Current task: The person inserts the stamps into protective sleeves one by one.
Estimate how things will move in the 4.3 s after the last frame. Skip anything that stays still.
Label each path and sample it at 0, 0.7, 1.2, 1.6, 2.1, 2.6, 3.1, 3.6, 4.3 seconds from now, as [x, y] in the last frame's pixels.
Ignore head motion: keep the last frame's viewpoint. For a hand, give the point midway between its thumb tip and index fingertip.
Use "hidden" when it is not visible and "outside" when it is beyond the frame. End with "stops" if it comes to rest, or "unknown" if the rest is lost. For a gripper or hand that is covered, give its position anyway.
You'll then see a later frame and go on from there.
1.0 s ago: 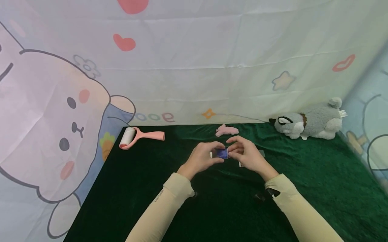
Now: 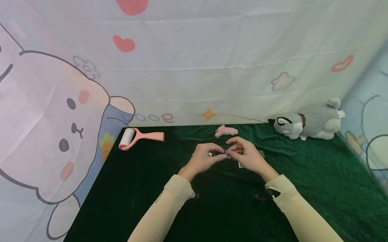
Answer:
left hand: [222, 153] [218, 149] [215, 148] [215, 148] [217, 150] [216, 152] [216, 152] [218, 151] [225, 150]
right hand: [224, 146] [226, 146] [229, 147] [230, 147] [230, 147] [230, 148] [232, 148] [236, 148] [242, 154]

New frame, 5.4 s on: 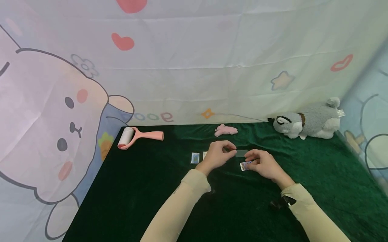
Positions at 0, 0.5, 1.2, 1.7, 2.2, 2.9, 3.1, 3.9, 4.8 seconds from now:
white-bordered multicolored stamp: [246, 166] [247, 169] [248, 169] [247, 167] [247, 166] [245, 162] [244, 160] [240, 154] [238, 147]
clear plastic sleeve: [241, 153] [241, 153] [243, 153] [243, 153] [242, 153] [236, 154] [233, 154] [229, 151] [229, 156]
left hand: [232, 148] [233, 149] [236, 148] [237, 151] [237, 149] [232, 149] [230, 147] [225, 149] [224, 153]
right hand: [240, 158] [241, 160] [242, 161] [244, 161] [243, 161] [241, 158] [241, 155] [239, 150] [237, 145]

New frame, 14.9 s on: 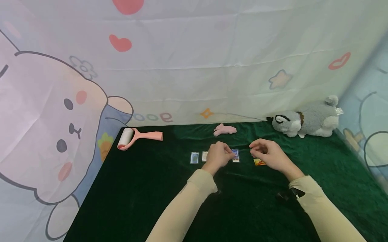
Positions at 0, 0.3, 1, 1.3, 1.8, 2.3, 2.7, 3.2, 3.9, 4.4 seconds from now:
left hand: [229, 152] [227, 153] [227, 152] [228, 150] [236, 150] [242, 149] [248, 148] [252, 149] stops
right hand: [246, 147] [246, 148] [247, 148] [250, 149] [255, 153] [256, 154] [256, 155] [256, 157] [258, 158] [259, 156]

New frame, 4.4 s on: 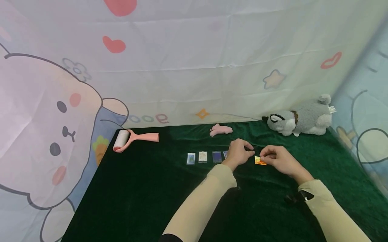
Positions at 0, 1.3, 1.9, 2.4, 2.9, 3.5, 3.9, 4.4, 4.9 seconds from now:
yellow-orange stamp: [261, 161] [250, 155] [245, 154] [239, 153] [236, 150] stops
clear plastic sleeve: [252, 151] [235, 149] [228, 151] stops
left hand: [249, 148] [230, 146] [223, 149] [222, 152] stops
right hand: [255, 155] [246, 151] [241, 150] [236, 149] [233, 146] stops

